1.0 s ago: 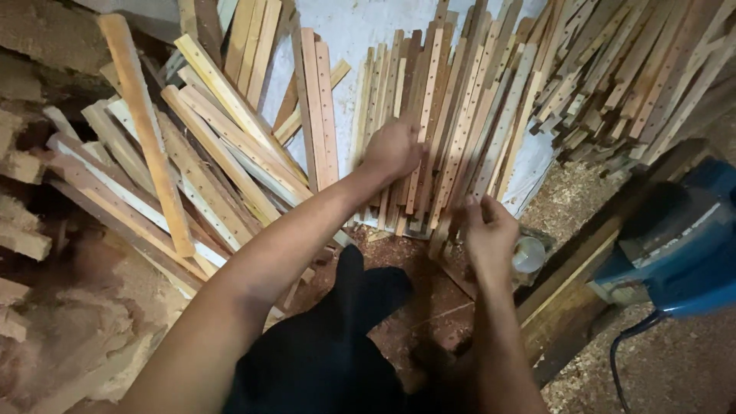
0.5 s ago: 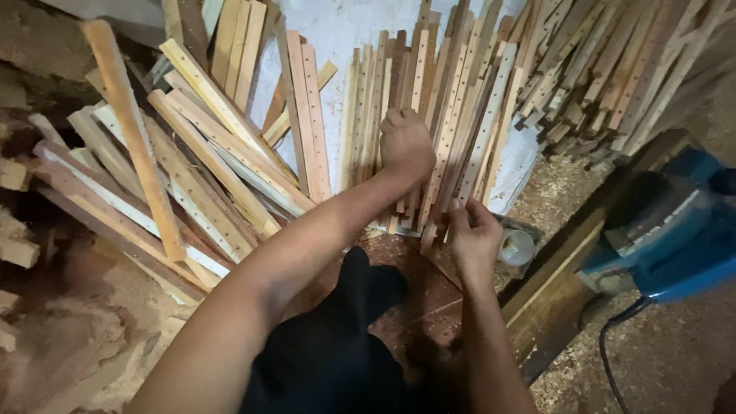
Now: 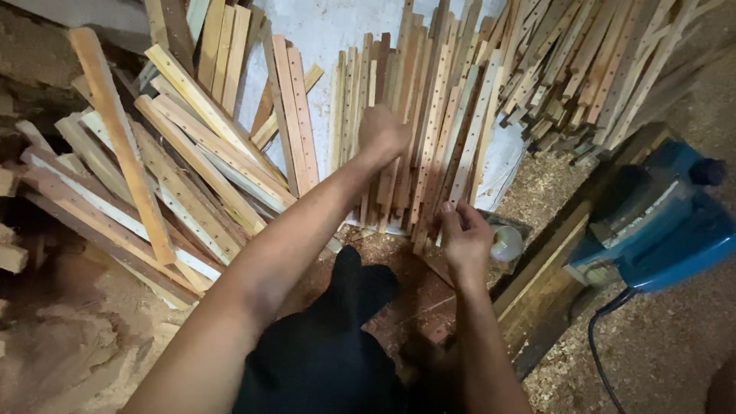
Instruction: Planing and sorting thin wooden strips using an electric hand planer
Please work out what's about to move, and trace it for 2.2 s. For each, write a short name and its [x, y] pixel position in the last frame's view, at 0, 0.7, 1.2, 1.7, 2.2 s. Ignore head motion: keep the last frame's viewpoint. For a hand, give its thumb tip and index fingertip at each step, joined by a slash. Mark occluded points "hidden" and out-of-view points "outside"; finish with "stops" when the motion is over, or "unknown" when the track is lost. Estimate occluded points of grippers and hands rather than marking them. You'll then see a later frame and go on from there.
bundle of drilled wooden strips: [469, 136] [436, 132] [451, 134] [472, 144] [472, 140]
pinkish drilled wooden strip: [399, 121] [431, 129] [448, 133] [468, 143] [467, 139]
tan drilled wooden strip: hidden hidden hidden [380, 125] [399, 128]
left hand: [421, 129]/[396, 124] [430, 153]/[423, 147] [443, 182]/[439, 169] [391, 156]/[380, 143] [405, 155]/[400, 149]
right hand: [445, 207]/[446, 204] [416, 220]/[418, 210] [413, 228]/[415, 222] [431, 224]/[437, 224] [425, 224]/[431, 224]

